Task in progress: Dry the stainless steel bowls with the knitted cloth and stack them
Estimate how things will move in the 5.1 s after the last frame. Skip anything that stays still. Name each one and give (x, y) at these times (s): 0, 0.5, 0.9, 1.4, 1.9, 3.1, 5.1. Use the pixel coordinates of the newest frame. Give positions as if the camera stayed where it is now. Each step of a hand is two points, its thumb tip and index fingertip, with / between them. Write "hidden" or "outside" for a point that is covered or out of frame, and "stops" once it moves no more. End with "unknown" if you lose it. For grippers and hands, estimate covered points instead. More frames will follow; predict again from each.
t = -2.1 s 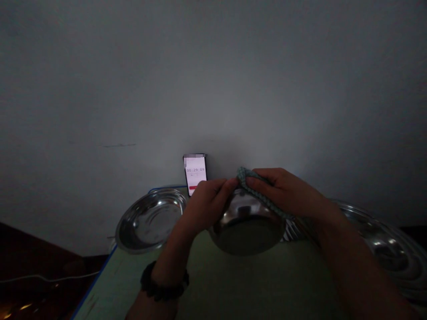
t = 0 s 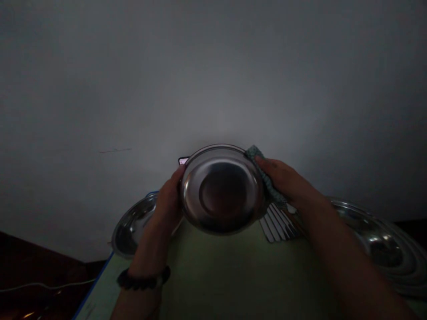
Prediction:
stainless steel bowl: (222, 189) (228, 230) (224, 211) (220, 190) hidden (196, 173) (222, 163)
green knitted cloth: (265, 176) (238, 185) (260, 149) (239, 160) (215, 171) (215, 165) (273, 160)
left hand: (184, 165)/(196, 173) (217, 181)/(216, 202) unknown
right hand: (252, 155)/(242, 171) (233, 181)/(231, 191) (272, 141)/(253, 143) (242, 164)/(232, 148) (208, 190)/(217, 159) (211, 197)/(200, 167) (266, 146)/(254, 151)

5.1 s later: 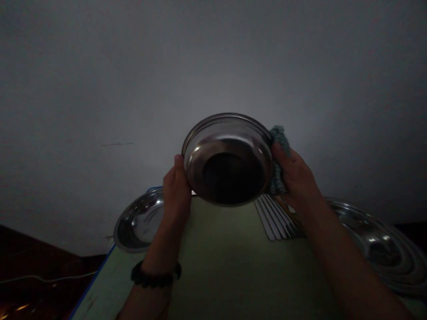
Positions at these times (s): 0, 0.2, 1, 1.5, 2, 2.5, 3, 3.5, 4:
stainless steel bowl: (228, 160) (226, 179) (218, 190) (227, 198) (213, 182) (217, 199) (217, 194) (220, 175) (223, 232)
green knitted cloth: (280, 158) (263, 165) (283, 142) (248, 182) (242, 183) (238, 182) (241, 176) (247, 171) (233, 197)
left hand: (185, 156)/(193, 171) (181, 152)/(202, 163) (197, 187)/(204, 169) (212, 199)/(221, 165) (198, 163)/(194, 149) (207, 169)/(206, 159) (203, 166)/(203, 153) (206, 172)/(203, 151) (216, 200)/(218, 205)
right hand: (273, 144)/(260, 149) (258, 173)/(257, 173) (289, 137)/(274, 143) (244, 172)/(244, 166) (248, 164)/(241, 171) (241, 171)/(235, 155) (246, 164)/(249, 169) (250, 165)/(249, 160) (231, 201)/(226, 194)

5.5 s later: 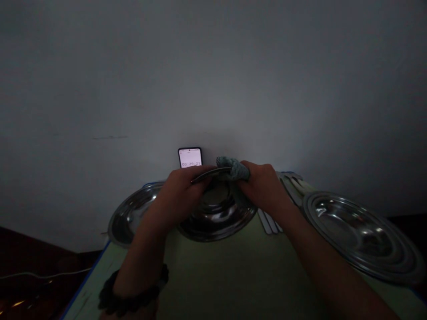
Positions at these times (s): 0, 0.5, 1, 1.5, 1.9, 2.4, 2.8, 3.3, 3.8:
stainless steel bowl: (216, 206) (216, 156) (219, 205) (205, 156) (224, 190) (221, 196) (215, 149) (223, 188) (213, 153)
green knitted cloth: (234, 173) (246, 171) (240, 171) (244, 172) (253, 165) (243, 164) (250, 166) (247, 160) (236, 176)
left hand: (211, 178)/(224, 174) (193, 159)/(187, 147) (216, 174)/(221, 169) (174, 149)/(167, 136) (207, 165)/(210, 155) (213, 167)/(218, 159) (186, 156)/(177, 143) (213, 165)/(217, 159) (192, 159)/(190, 152)
right hand: (235, 176)/(235, 178) (242, 159)/(237, 157) (239, 178)/(234, 182) (240, 158)/(236, 168) (251, 166)/(246, 170) (243, 168)/(241, 170) (243, 156)/(239, 158) (247, 169)/(239, 169) (232, 165)/(227, 166)

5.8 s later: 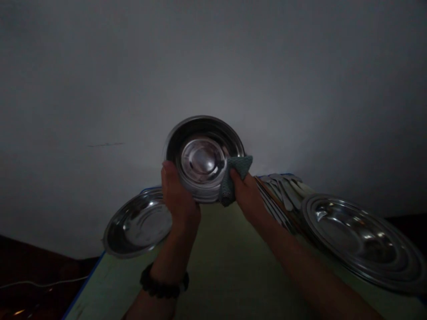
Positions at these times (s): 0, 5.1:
right hand: (234, 165)/(229, 165) (228, 171)/(242, 162)

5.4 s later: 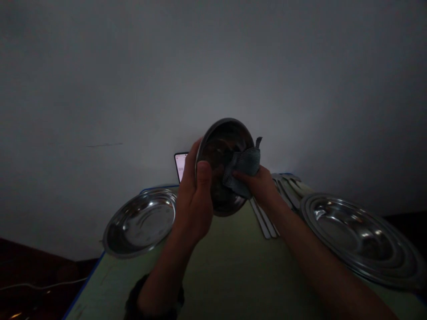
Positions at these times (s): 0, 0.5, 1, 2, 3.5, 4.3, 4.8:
stainless steel bowl: (223, 166) (225, 245) (216, 158) (212, 159) (212, 191) (201, 160) (210, 174)
green knitted cloth: (242, 170) (229, 189) (239, 169) (231, 177) (239, 171) (220, 185) (260, 151)
left hand: (201, 159)/(204, 140) (215, 189)/(229, 190) (182, 161)/(184, 140) (208, 181)/(200, 166) (189, 166)/(196, 165) (176, 173)/(165, 160) (192, 158)/(188, 150)
right hand: (233, 173)/(238, 167) (232, 189)/(233, 187) (235, 165)/(232, 165) (223, 177)/(223, 173) (236, 171)/(235, 178) (215, 183)/(211, 180) (251, 161)/(257, 149)

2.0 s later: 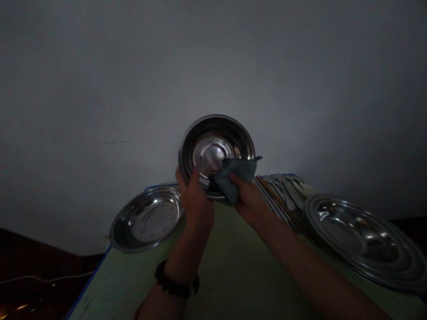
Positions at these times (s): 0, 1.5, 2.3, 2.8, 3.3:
stainless steel bowl: (216, 157) (216, 189) (206, 158) (215, 172) (233, 182)
green knitted cloth: (235, 176) (243, 170) (223, 183) (263, 151) (209, 176)
left hand: (212, 179)/(205, 165) (195, 163)/(201, 164) (182, 171)/(171, 158) (198, 156)/(193, 149) (196, 160)/(213, 164)
right hand: (227, 175)/(226, 172) (240, 170)/(238, 177) (219, 182)/(215, 179) (255, 161)/(261, 148) (216, 180)/(194, 175)

